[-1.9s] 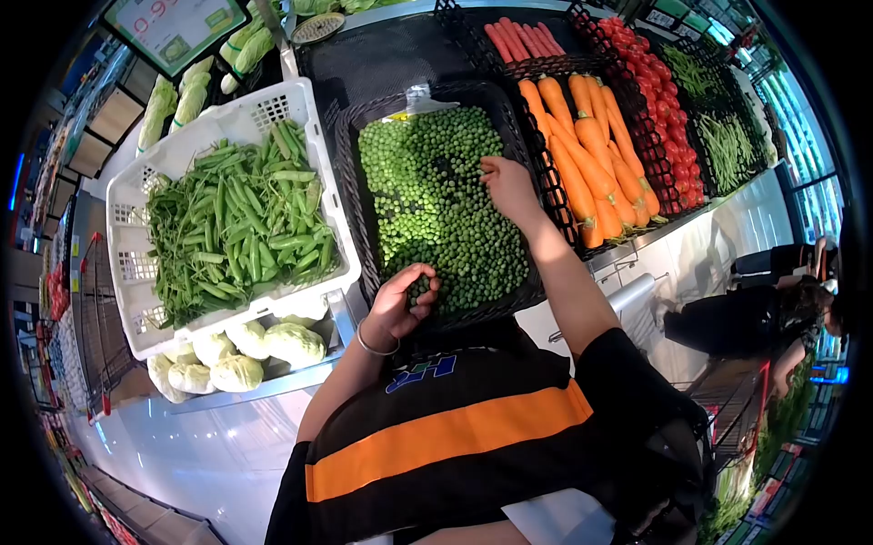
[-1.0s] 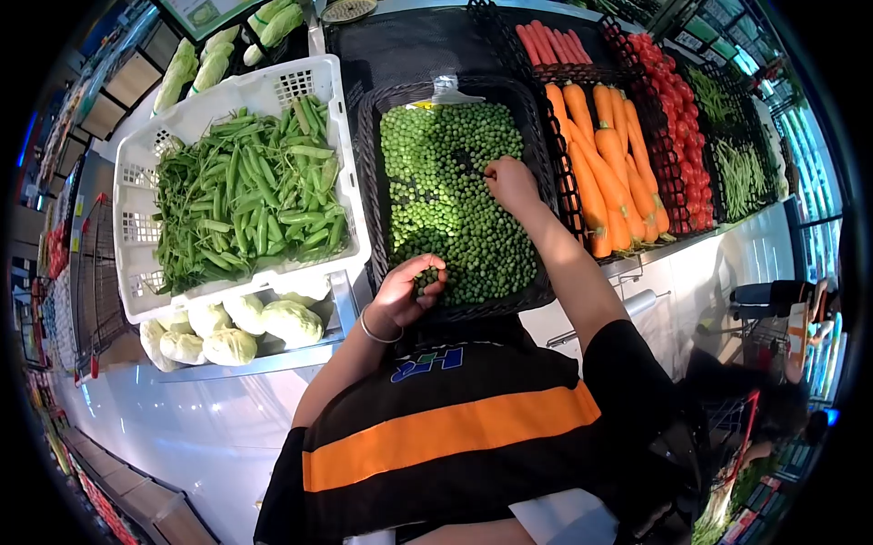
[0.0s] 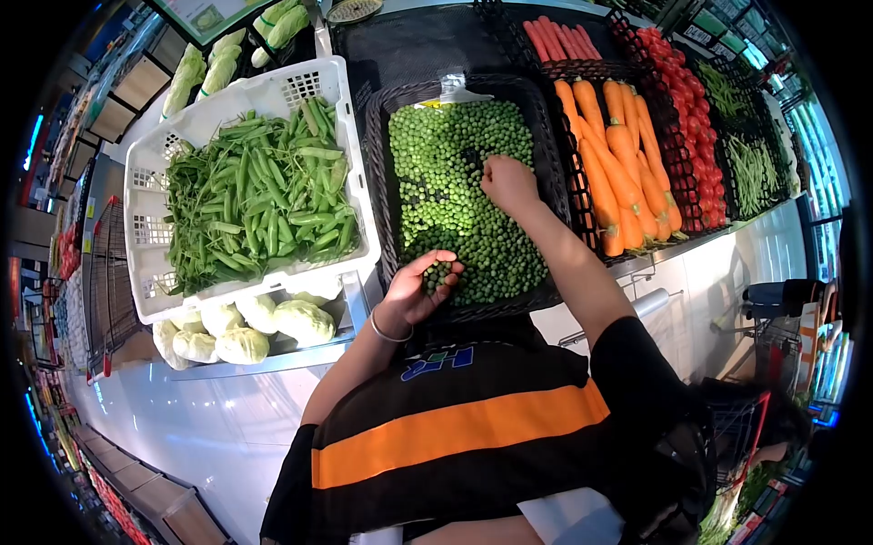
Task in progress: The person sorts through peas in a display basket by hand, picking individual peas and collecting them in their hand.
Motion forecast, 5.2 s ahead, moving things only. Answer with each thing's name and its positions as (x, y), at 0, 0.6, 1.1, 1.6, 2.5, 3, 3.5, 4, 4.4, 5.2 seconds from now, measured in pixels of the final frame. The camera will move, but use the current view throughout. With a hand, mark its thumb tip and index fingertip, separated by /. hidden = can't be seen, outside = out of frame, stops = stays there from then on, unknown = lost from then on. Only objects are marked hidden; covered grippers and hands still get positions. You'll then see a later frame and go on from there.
right hand: (488, 177)/(494, 175) (496, 161)/(501, 160) (484, 158)/(489, 153) (484, 164)/(484, 165) (410, 195)/(406, 157) (494, 155)/(491, 139) (449, 152)/(444, 151) (444, 156)/(446, 155) (446, 258)/(448, 253) (421, 122)/(423, 120)

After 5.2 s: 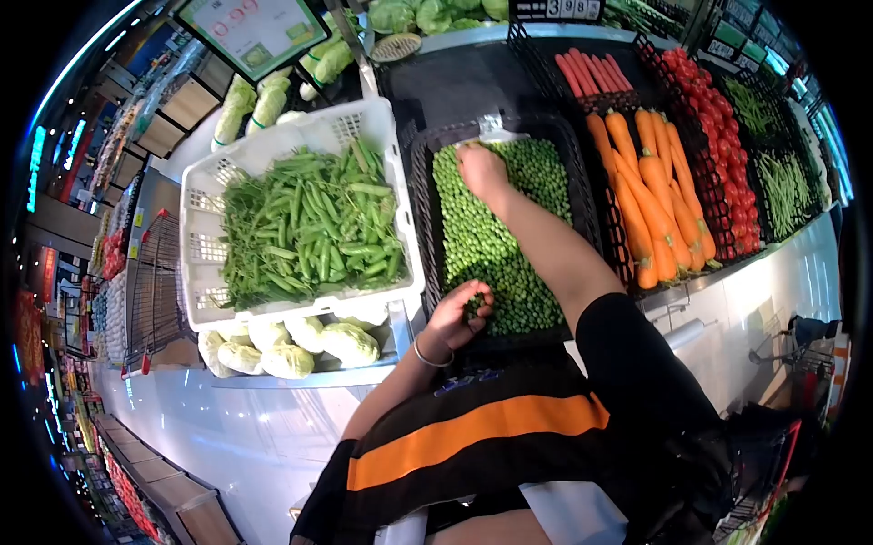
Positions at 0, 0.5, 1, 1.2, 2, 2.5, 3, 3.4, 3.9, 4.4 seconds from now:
right hand: (462, 162)/(464, 159) (473, 256)/(472, 243) (476, 253)/(470, 250) (490, 197)/(495, 202) (490, 177)/(491, 179) (483, 188)/(485, 186) (509, 189)/(509, 187) (501, 192)/(500, 193) (500, 192)/(502, 191) (465, 201)/(457, 193)

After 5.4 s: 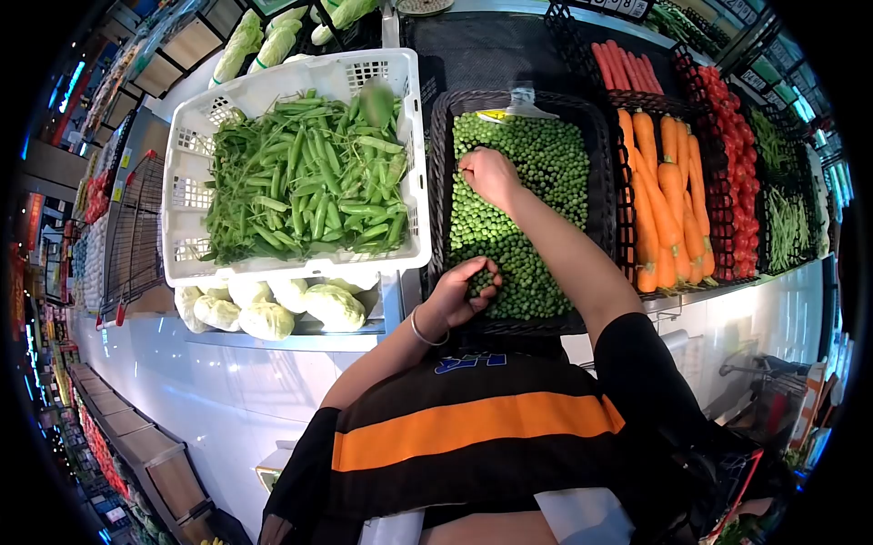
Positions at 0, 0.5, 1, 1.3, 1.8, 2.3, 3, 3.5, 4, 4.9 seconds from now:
right hand: (468, 173)/(465, 167) (463, 178)/(461, 173) (466, 181)/(463, 177) (465, 182)/(465, 178) (472, 145)/(469, 138) (483, 219)/(488, 216) (471, 216)/(470, 196) (557, 176)/(553, 171) (552, 158)/(549, 155) (539, 171)/(545, 172)

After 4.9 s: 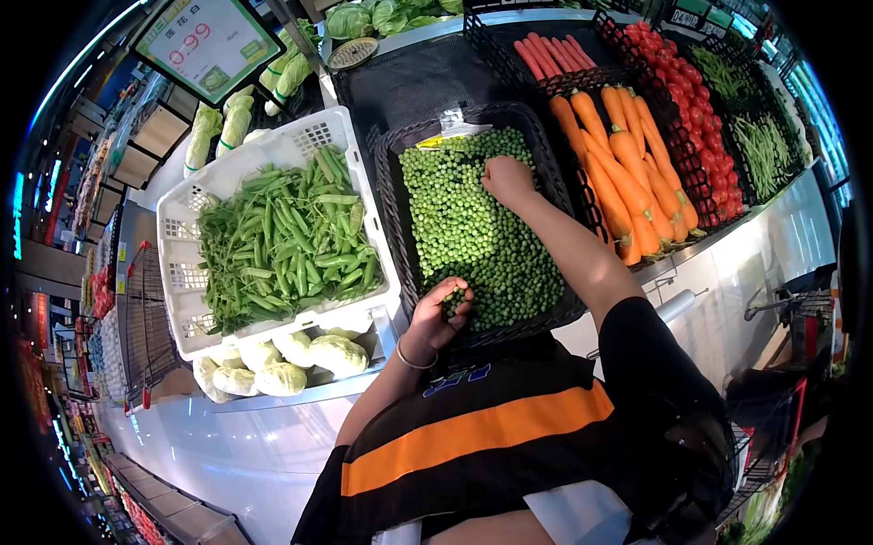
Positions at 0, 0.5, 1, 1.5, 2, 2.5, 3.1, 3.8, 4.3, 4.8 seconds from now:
right hand: (487, 181)/(494, 181) (476, 192)/(481, 189) (476, 241)/(478, 221) (501, 172)/(500, 169) (463, 250)/(460, 237) (453, 207)/(453, 208) (450, 217)/(439, 213) (454, 267)/(451, 246) (490, 205)/(487, 191) (493, 185)/(496, 181)

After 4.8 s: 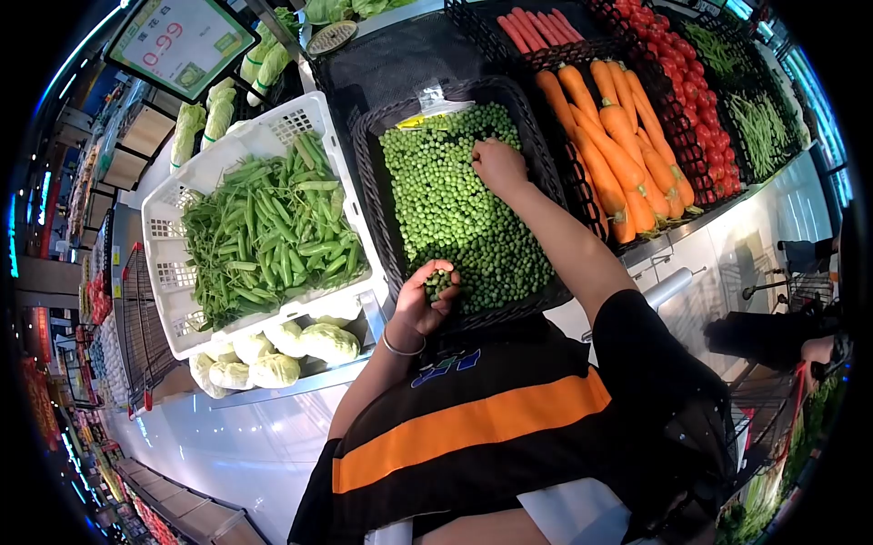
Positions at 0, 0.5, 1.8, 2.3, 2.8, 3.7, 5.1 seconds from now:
right hand: (477, 163)/(481, 159) (473, 169)/(471, 165) (460, 179)/(468, 181) (443, 232)/(444, 229) (508, 221)/(508, 215) (454, 163)/(453, 160) (419, 153)/(415, 144)

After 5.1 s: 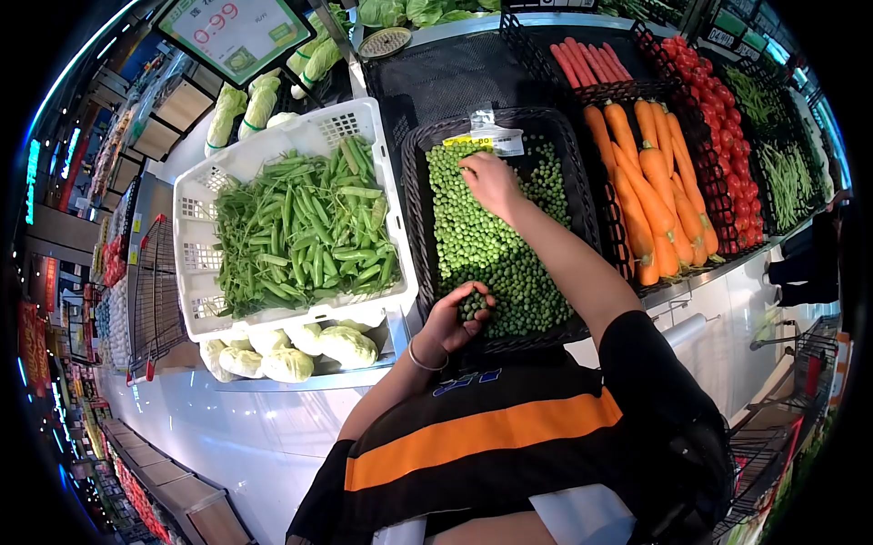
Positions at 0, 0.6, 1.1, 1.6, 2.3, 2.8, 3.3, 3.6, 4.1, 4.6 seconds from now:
right hand: (465, 175)/(462, 165) (462, 199)/(461, 196) (443, 177)/(449, 174) (470, 171)/(468, 171) (457, 178)/(462, 174) (499, 206)/(515, 172) (487, 272)/(483, 239) (502, 258)/(514, 222) (513, 184)/(531, 158) (491, 312)/(481, 284)

